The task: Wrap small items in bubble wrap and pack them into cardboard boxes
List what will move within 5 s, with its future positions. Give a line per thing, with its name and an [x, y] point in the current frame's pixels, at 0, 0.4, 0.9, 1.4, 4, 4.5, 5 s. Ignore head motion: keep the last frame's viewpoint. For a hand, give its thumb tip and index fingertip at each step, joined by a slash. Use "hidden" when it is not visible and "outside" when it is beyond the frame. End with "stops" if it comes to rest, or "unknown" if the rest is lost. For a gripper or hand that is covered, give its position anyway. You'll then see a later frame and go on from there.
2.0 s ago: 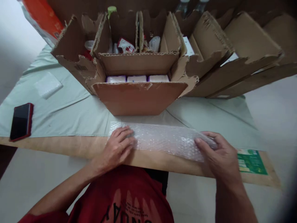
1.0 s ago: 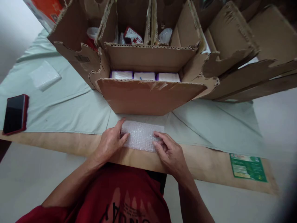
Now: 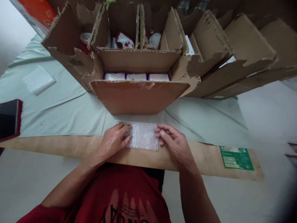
long bubble wrap sheet: [142, 136] [138, 135] [140, 145] [134, 138] [136, 78] [146, 91] [141, 102]
open cardboard box with purple-and-white packs: [137, 85] [137, 85] [137, 85] [137, 85] [135, 89] [148, 100] [146, 109]
left hand: [127, 134]/[130, 128] [121, 131]/[123, 124] [122, 137]/[118, 121] [109, 131]/[112, 130] [117, 100]/[111, 84] unknown
right hand: [160, 130]/[157, 127] [152, 130]/[157, 133] [163, 147]/[167, 149] [161, 137]/[167, 120] [170, 95]/[172, 83] [185, 123]/[189, 99] [196, 125]/[186, 102]

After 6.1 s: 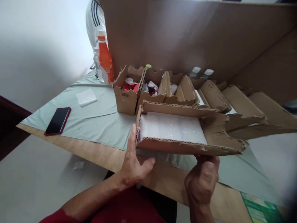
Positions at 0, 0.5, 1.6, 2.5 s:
long bubble wrap sheet: [171, 129] [90, 126] [110, 83] [101, 83]
open cardboard box with purple-and-white packs: [176, 133] [87, 131] [107, 88] [104, 89]
left hand: [150, 154]/[133, 127] [96, 163]/[69, 154] [118, 108]/[105, 99] [107, 107]/[96, 98]
right hand: [205, 158]/[201, 143] [114, 116]/[115, 103] [114, 116]/[109, 114] [183, 120]/[185, 114]

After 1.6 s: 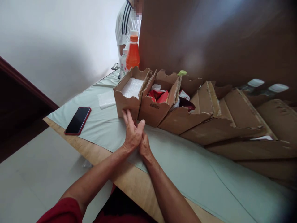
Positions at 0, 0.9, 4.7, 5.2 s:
long bubble wrap sheet: [133, 88] [126, 87] stops
left hand: [142, 120]/[128, 107] [128, 115]/[118, 103] unknown
right hand: [137, 130]/[129, 125] [234, 156]/[236, 147] [243, 192]/[242, 184] [245, 195]/[247, 186]

